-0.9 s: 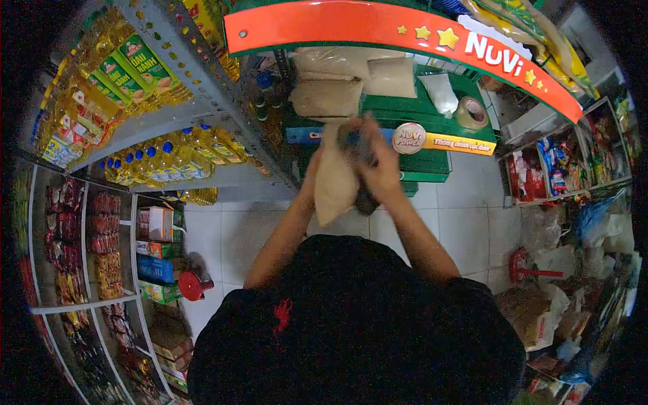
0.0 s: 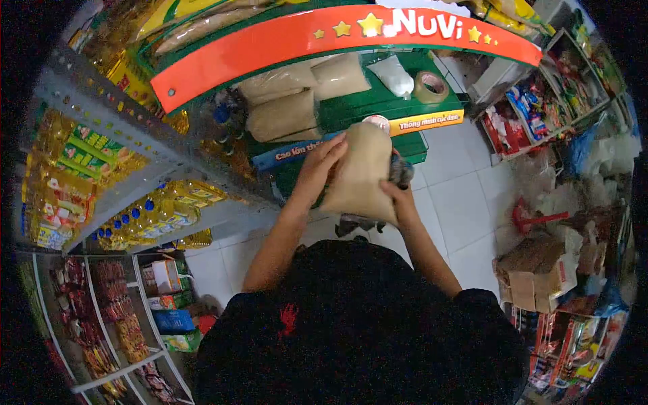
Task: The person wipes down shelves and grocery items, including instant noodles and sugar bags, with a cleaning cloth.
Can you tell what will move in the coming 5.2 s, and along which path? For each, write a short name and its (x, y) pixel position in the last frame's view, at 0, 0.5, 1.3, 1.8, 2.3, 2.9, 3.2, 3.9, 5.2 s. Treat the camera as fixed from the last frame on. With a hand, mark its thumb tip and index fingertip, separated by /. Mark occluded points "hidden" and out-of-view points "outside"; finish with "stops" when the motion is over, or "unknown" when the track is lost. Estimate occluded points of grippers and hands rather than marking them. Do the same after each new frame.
clear bag of light brown sugar: (361, 174) (364, 182) (362, 182) (342, 124) (374, 85) (353, 100) (353, 100) hidden hidden
dark gray cleaning cloth: (399, 173) (380, 162) (360, 150) (409, 215) (436, 206) (419, 185) (353, 190) (217, 310) (158, 364)
left hand: (339, 144)/(343, 137) (349, 152)/(375, 154) (350, 158)/(360, 153) (334, 106)/(337, 103) (391, 94)/(395, 62) (400, 153)/(393, 128) (360, 210)/(342, 193) (211, 327)/(209, 320) (161, 374)/(164, 373)
right hand: (379, 185)/(385, 161) (378, 168)/(383, 138) (355, 159)/(356, 129) (407, 209)/(407, 190) (438, 200)/(440, 185) (424, 177)/(425, 164) (354, 171)/(353, 156) (96, 268)/(84, 251) (104, 386)/(105, 392)

